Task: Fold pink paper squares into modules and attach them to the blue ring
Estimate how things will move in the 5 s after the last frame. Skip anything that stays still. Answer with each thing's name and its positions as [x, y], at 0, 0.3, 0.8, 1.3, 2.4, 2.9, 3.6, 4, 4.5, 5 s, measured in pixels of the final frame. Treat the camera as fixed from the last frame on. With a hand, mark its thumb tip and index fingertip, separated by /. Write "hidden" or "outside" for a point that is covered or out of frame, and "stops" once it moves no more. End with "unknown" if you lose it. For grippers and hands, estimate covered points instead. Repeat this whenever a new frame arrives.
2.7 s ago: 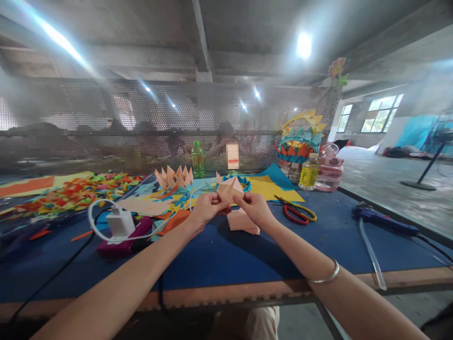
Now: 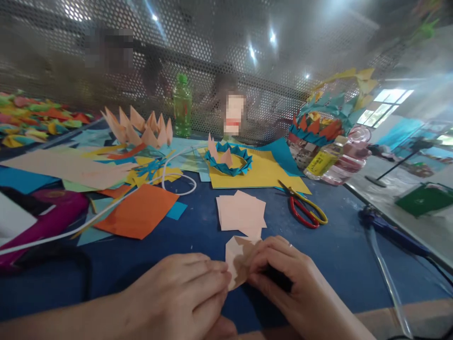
folded pink paper: [239, 259] [236, 257] [236, 253] [237, 252] [242, 256] [242, 259] [241, 258] [241, 262] [223, 255] [224, 265]
left hand: [236, 313]/[239, 298] [234, 310]/[234, 298] [234, 298]/[238, 288] [237, 287]/[236, 290] [231, 288]/[230, 294] [227, 296]/[234, 301] [208, 257]/[232, 241] [201, 266]/[248, 256] [208, 278]/[219, 271] [206, 273]/[230, 264]
right hand: [251, 272]/[250, 282] [248, 265]/[251, 276] [248, 263]/[250, 275] [250, 263]/[254, 272] [265, 250]/[256, 249] [284, 260]/[273, 256] [252, 261]/[262, 240] [257, 266]/[251, 249] [234, 285]/[228, 280] [244, 282]/[233, 280]

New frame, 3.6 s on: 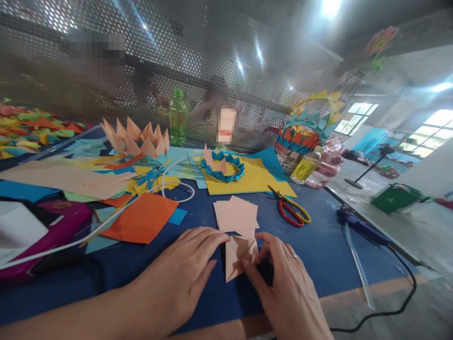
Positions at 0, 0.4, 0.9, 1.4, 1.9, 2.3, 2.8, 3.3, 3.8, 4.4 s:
folded pink paper: [240, 255] [240, 258] [224, 252] [226, 261] [225, 263] [229, 266] [230, 262] stops
left hand: [211, 256]/[232, 240] [206, 263]/[246, 251] [214, 272]/[222, 267] [212, 266]/[231, 259] [222, 289]/[239, 282] [229, 281]/[245, 291] [222, 272]/[246, 268] [233, 267]/[243, 283] [233, 261]/[229, 280] [231, 259]/[225, 276]
right hand: [248, 258]/[256, 238] [253, 262]/[248, 247] [235, 277]/[230, 273] [244, 274]/[234, 273] [247, 283]/[239, 279] [246, 278]/[243, 281] [250, 275]/[242, 281] [248, 271]/[248, 280] [250, 267]/[250, 276] [253, 267]/[255, 278]

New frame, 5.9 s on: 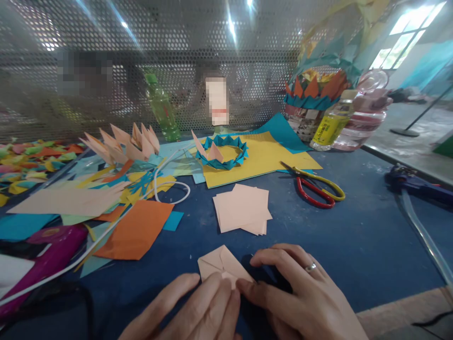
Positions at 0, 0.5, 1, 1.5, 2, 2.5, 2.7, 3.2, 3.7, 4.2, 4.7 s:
folded pink paper: [222, 268] [222, 274] [222, 270] [230, 274] [228, 283] [222, 297] [225, 313] [214, 310] [202, 282] [226, 279] [236, 304]
right hand: [264, 286]/[240, 286] [269, 287]/[241, 286] [272, 285]/[243, 289] [278, 295]/[258, 295] [277, 298]/[262, 311] [281, 300]/[256, 308] [281, 304]/[254, 313] [275, 296]/[251, 276] [210, 309]/[206, 315] [252, 292]/[235, 297] [263, 309]/[244, 306]

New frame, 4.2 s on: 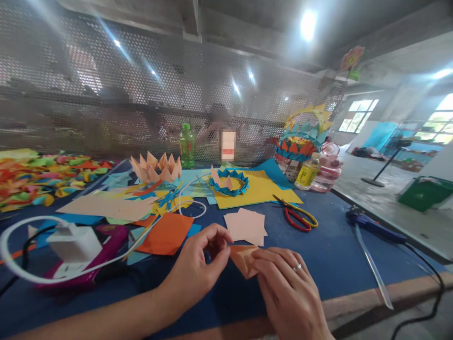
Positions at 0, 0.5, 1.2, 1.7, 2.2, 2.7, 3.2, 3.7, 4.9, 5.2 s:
folded pink paper: [244, 260] [249, 280] [249, 278] [250, 280] [252, 274] [253, 275] [253, 274] [252, 273] [245, 276] [241, 277]
left hand: [227, 245]/[230, 245] [241, 293]/[248, 293] [236, 294]/[251, 290] [242, 288]/[247, 302] [248, 274]/[248, 290] [245, 272]/[242, 287] [241, 268]/[242, 285] [250, 283]/[258, 284] [239, 302]/[244, 304] [238, 309]/[246, 309]
right hand: [261, 264]/[250, 269] [266, 282]/[253, 284] [267, 286]/[263, 296] [264, 286]/[262, 293] [268, 278]/[267, 288] [268, 279]/[270, 288] [272, 279]/[272, 279] [271, 276]/[267, 268] [266, 263]/[255, 257] [248, 267]/[242, 257]

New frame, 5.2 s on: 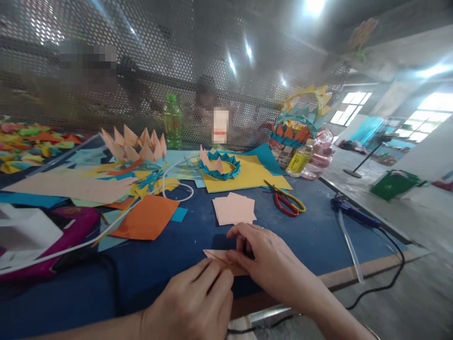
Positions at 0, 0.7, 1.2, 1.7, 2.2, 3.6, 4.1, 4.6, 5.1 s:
folded pink paper: [226, 262] [246, 250] [250, 249] [249, 253] [247, 255] [247, 253] [247, 251] [248, 253] [250, 254]
left hand: [222, 295]/[230, 293] [229, 291]/[243, 273] [239, 291]/[254, 278] [237, 288]/[251, 288] [236, 281]/[244, 284] [242, 276]/[247, 277] [243, 281]/[251, 269] [241, 274]/[247, 276] [237, 277]/[252, 271]
right hand: [235, 251]/[229, 242] [261, 270]/[242, 258] [257, 268]/[247, 270] [256, 267]/[246, 271] [252, 261]/[252, 268] [256, 259]/[255, 265] [256, 259]/[258, 267] [255, 255]/[256, 255] [261, 250]/[257, 253]

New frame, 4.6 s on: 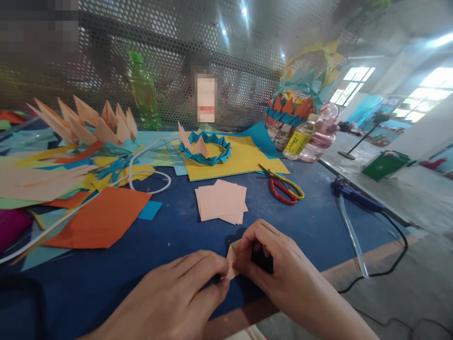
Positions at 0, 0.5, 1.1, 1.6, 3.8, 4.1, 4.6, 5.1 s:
folded pink paper: [233, 259] [235, 261] [239, 260] [238, 268] [173, 170] [158, 170] [168, 176] [166, 177]
blue hot glue gun: [356, 196] [356, 196] [356, 196] [356, 196] hidden [214, 187] [213, 205] [212, 204]
left hand: [219, 299]/[231, 291] [214, 302]/[237, 285] [213, 323]/[236, 307] outside [188, 162]/[183, 180] [173, 156]/[165, 171] [179, 171]/[173, 179] [176, 179]/[172, 183]
right hand: [244, 257]/[244, 261] [250, 251]/[245, 257] [235, 260]/[240, 237] [243, 251]/[248, 243] unknown

